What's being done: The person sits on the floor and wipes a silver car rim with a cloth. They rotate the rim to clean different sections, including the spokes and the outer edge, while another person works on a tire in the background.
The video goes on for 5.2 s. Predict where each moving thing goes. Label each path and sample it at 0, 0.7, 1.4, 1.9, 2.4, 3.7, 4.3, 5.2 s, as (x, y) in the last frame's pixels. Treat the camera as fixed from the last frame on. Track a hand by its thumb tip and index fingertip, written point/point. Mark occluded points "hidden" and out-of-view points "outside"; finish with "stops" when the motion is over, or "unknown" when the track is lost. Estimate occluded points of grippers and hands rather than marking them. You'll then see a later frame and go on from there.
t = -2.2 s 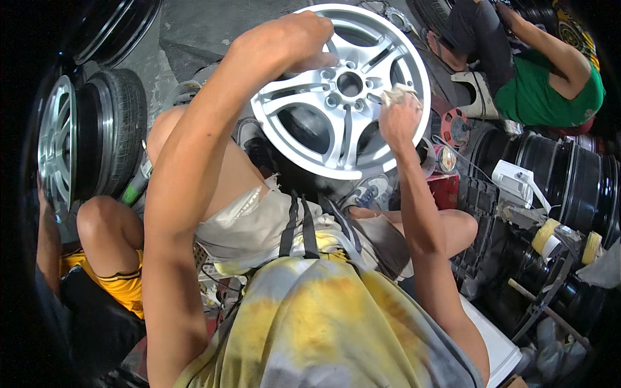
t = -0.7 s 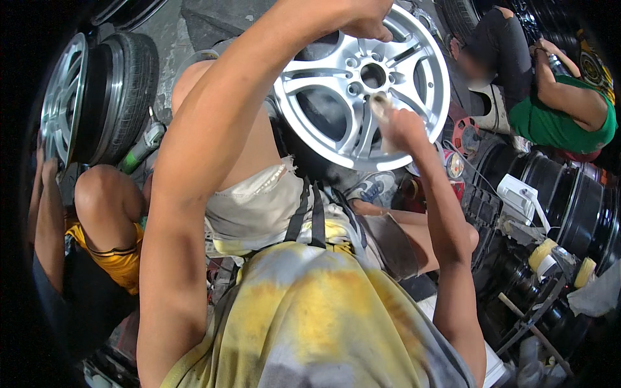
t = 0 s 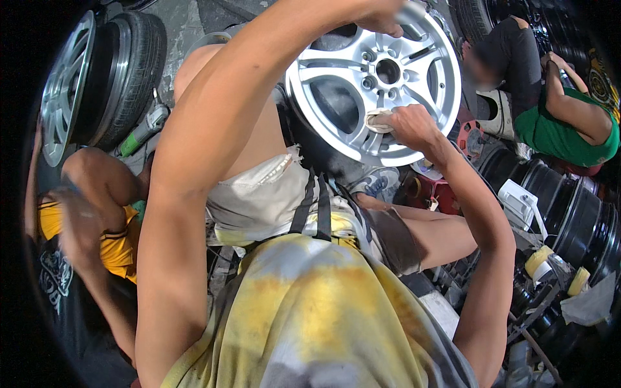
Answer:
beige wiping cloth: (380, 120) (370, 150) (400, 150) (375, 143) (354, 164) (429, 122) (363, 130) (375, 142)
left hand: (395, 33)/(373, 15) (390, 21)/(376, 0) (383, 15)/outside (394, 30)/(374, 15) (353, 58)/(347, 40) (339, 114)/(330, 98) (354, 48)/(343, 35) (377, 41)/(363, 25)
right hand: (399, 124)/(395, 126) (383, 153)/(388, 157) (393, 152)/(388, 151) (377, 104)/(388, 114) (351, 141)/(355, 146) (417, 124)/(424, 114) (374, 130)/(375, 131) (359, 146)/(360, 147)

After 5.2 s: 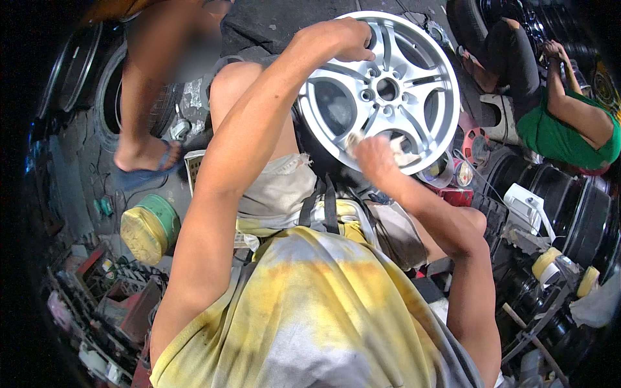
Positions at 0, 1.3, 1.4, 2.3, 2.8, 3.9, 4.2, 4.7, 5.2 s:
silver five-spoke car rim: (381, 93) (371, 90) (372, 90) (364, 83) (367, 81) (368, 82) (368, 82) (376, 85) (375, 83)
beige wiping cloth: (380, 149) (369, 118) (367, 104) (356, 152) (384, 98) (336, 88) (349, 82) (379, 105) (384, 81)
left hand: (372, 57)/(360, 43) (364, 47)/(351, 39) (364, 47)/(352, 40) (333, 32)/(323, 28) (329, 29)/(320, 22) (332, 29)/(322, 23) (320, 28)/(312, 24) (321, 44)/(314, 39) (347, 43)/(337, 36)
right hand: (365, 153)/(367, 155) (369, 126)/(374, 130) (372, 118)/(375, 121) (353, 162)/(358, 162) (376, 91)/(375, 93) (329, 81)/(337, 76) (338, 84)/(344, 81) (383, 96)/(388, 95) (386, 91)/(387, 92)

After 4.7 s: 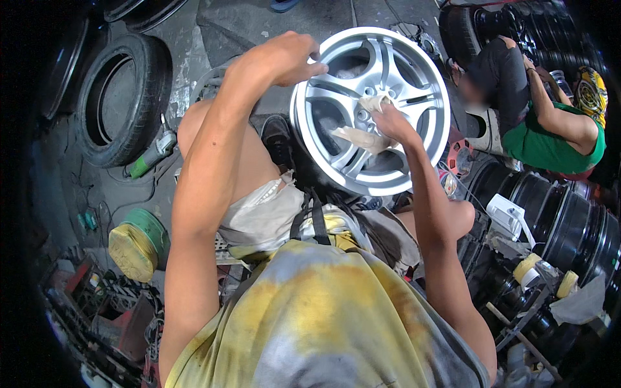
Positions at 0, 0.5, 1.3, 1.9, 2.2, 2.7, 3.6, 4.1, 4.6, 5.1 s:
silver five-spoke car rim: (375, 111) (373, 109) (372, 112) (377, 111) (377, 111) (392, 117) (365, 105) (377, 112) (384, 111) (382, 110)
beige wiping cloth: (370, 121) (375, 97) (404, 133) (426, 163) (422, 161) (424, 163) (397, 162) (437, 140) (400, 102) (425, 104)
left hand: (321, 66)/(312, 58) (349, 67)/(337, 57) (297, 39)/(296, 34) (352, 139)/(347, 118) (350, 145)/(351, 116) (338, 178)/(347, 154) (344, 77)/(319, 75) (345, 159)/(326, 141) (381, 96)/(368, 86) (378, 58)/(364, 46)
right hand: (374, 113)/(378, 111) (376, 108)/(377, 108) (411, 130)/(411, 124) (431, 153)/(438, 154) (421, 155)/(426, 151) (430, 156)/(432, 154) (409, 158)/(413, 158) (443, 142)/(447, 138) (402, 110)/(398, 102) (432, 104)/(433, 96)

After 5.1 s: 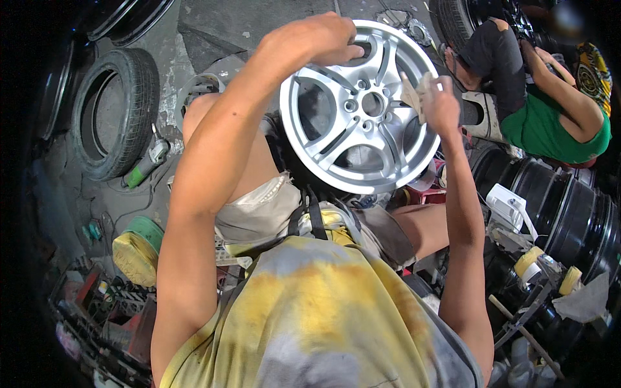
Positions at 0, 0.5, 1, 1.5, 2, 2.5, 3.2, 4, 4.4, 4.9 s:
beige wiping cloth: (417, 95) (413, 114) (397, 104) (395, 122) (398, 108) (387, 121) (332, 101) (335, 99) (316, 84) (335, 83)
left hand: (357, 51)/(344, 40) (341, 44)/(328, 40) (343, 41)/(330, 37) (333, 42)/(324, 35) (342, 46)/(330, 36) (335, 40)/(323, 35) (324, 30)/(315, 28) (304, 30)/(297, 29) (308, 31)/(299, 32) (310, 35)/(299, 28)
right hand: (425, 94)/(426, 86) (439, 95)/(439, 91) (394, 113)/(396, 108) (390, 133)/(391, 121) (370, 84)/(377, 76) (345, 96)/(349, 91) (317, 84)/(323, 72) (339, 88)/(344, 86) (306, 87)/(312, 79) (342, 89)/(346, 82)

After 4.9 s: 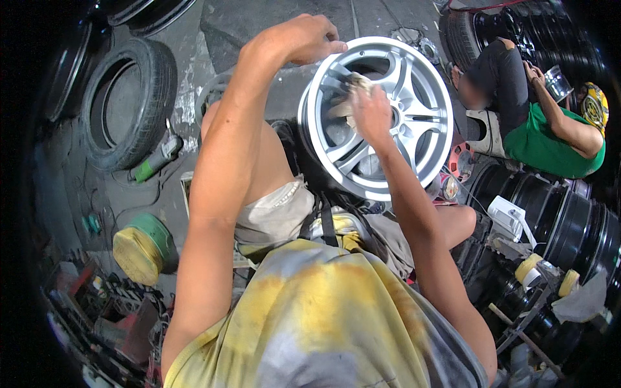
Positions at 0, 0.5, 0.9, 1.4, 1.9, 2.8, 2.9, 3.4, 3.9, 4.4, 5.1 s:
beige wiping cloth: (353, 95) (399, 135) (430, 129) (422, 129) (359, 99) (375, 142) (403, 109) (353, 69) (355, 77) (381, 56) (397, 155)
left hand: (342, 47)/(330, 39) (324, 59)/(309, 52) (362, 109)/(341, 74) (385, 139)/(370, 102) (334, 60)/(329, 50) (339, 59)/(320, 55) (341, 56)/(321, 56) (334, 45)/(317, 61) (340, 55)/(322, 58) stops
right hand: (360, 101)/(363, 94) (432, 131)/(438, 130) (464, 142)/(459, 136) (447, 140)/(444, 133) (351, 101)/(349, 91) (397, 140)/(395, 133) (415, 108)/(416, 102) (348, 63)/(347, 59) (367, 93)/(358, 86) (409, 70)/(404, 66) (423, 163)/(412, 160)

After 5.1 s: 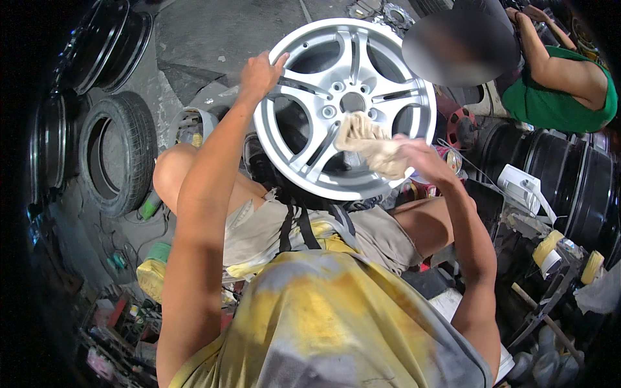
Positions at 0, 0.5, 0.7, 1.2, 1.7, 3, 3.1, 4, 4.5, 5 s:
beige wiping cloth: (371, 145) (362, 110) (365, 111) (344, 119) (405, 93) (418, 94) (414, 96) (363, 61) (375, 67) (393, 177)
left hand: (288, 55)/(270, 60) (285, 55)/(268, 58) (286, 56)/(268, 61) (289, 52)/(270, 57) (280, 47)/(267, 56) (282, 52)/(264, 57) (284, 52)/(266, 57) (283, 58)/(264, 58) (284, 58)/(266, 60) (312, 49)/(300, 40)
right hand: (400, 148)/(391, 146) (317, 104)/(321, 98) (328, 107)/(330, 103) (351, 109)/(341, 111) (381, 107)/(385, 103) (433, 107)/(433, 95) (427, 106)/(426, 95) (355, 69)/(354, 56) (380, 45)/(384, 40) (383, 175)/(389, 171)

